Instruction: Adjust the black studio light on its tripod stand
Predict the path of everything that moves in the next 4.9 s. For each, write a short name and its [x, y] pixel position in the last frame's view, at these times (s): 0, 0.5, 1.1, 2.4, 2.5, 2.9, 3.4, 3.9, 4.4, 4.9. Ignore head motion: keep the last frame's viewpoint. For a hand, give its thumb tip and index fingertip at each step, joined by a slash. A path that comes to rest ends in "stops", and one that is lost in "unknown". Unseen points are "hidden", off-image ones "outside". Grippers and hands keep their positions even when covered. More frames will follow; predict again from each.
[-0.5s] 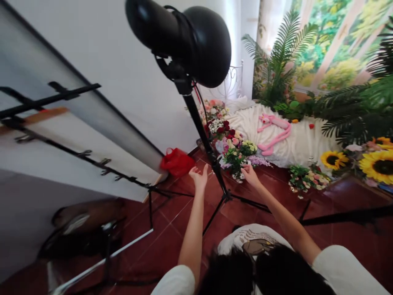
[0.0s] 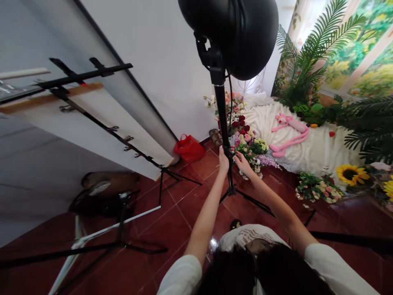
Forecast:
left hand: [221, 149]/[230, 146] [231, 156]/[227, 151] stops
right hand: [234, 156]/[235, 151] [237, 151]/[234, 153] [232, 150]/[233, 153] [233, 152]/[233, 153] [234, 153]/[233, 153] [233, 152]/[233, 151] [232, 146]/[230, 141] [228, 152]/[226, 143] [223, 160]/[221, 147] [215, 150]/[217, 146]

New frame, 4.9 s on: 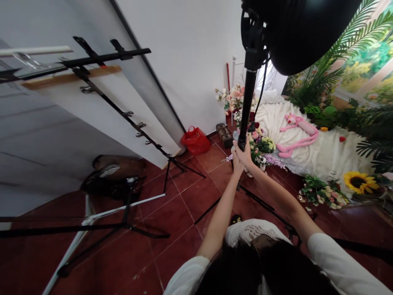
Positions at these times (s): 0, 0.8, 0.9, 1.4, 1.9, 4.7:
black dome studio light on tripod stand: [244, 129] [245, 115] [246, 112] [246, 115] [245, 118] [245, 118]
right hand: [230, 143]/[231, 140] [235, 117]/[240, 113] [235, 114]/[240, 109] [241, 151]/[244, 134] [244, 153]/[241, 147] unknown

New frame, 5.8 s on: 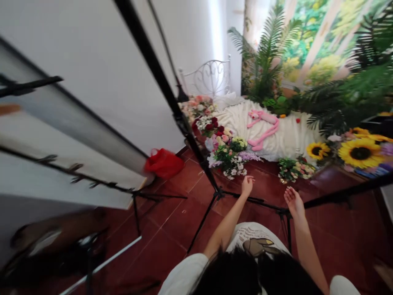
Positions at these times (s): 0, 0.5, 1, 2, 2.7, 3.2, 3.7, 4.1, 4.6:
black studio light with red stripe on tripod stand: [350, 192] [350, 192] [368, 163] outside stops
left hand: [250, 179]/[252, 178] [325, 176]/[326, 174] unknown
right hand: [291, 190]/[290, 188] [344, 224]/[348, 226] [362, 218]/[359, 214] [357, 205]/[351, 208] [355, 203]/[354, 208] [352, 203]/[352, 205] [351, 202]/[354, 211] [348, 205]/[353, 213] outside

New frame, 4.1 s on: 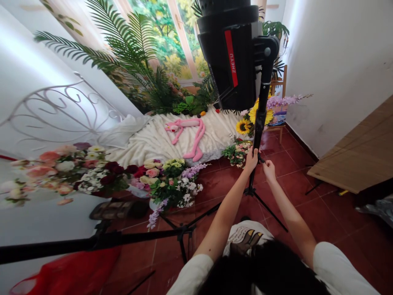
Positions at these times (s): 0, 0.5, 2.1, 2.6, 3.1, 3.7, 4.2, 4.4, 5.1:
black studio light with red stripe on tripod stand: [232, 57] [232, 58] [241, 100] [235, 107] stops
right hand: [262, 161]/[266, 165] [280, 137]/[275, 137] [245, 141]/[259, 125] [248, 145]/[256, 128] [261, 169]/[259, 166] [261, 171]/[257, 165] [259, 169]/[260, 159] [259, 168]/[258, 162] [263, 170]/[258, 163]

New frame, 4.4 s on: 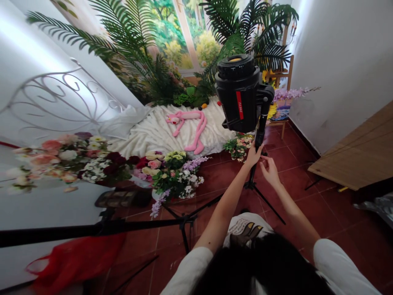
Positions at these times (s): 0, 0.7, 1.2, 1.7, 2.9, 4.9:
black studio light with red stripe on tripod stand: [239, 97] [239, 96] [238, 97] [239, 96] [227, 181] [227, 181]
black dome studio light on tripod stand: [107, 226] [107, 226] [107, 226] [107, 226] [107, 226] outside
left hand: [263, 144]/[262, 143] [263, 144]/[262, 143] [263, 143]/[262, 142] [263, 143]/[261, 143] [216, 187]/[219, 187] [73, 233]/[95, 219]
right hand: [261, 163]/[260, 157] [265, 164]/[260, 158] [267, 159]/[262, 154] [269, 155]/[263, 153] [226, 178]/[223, 179] [93, 214]/[111, 216]

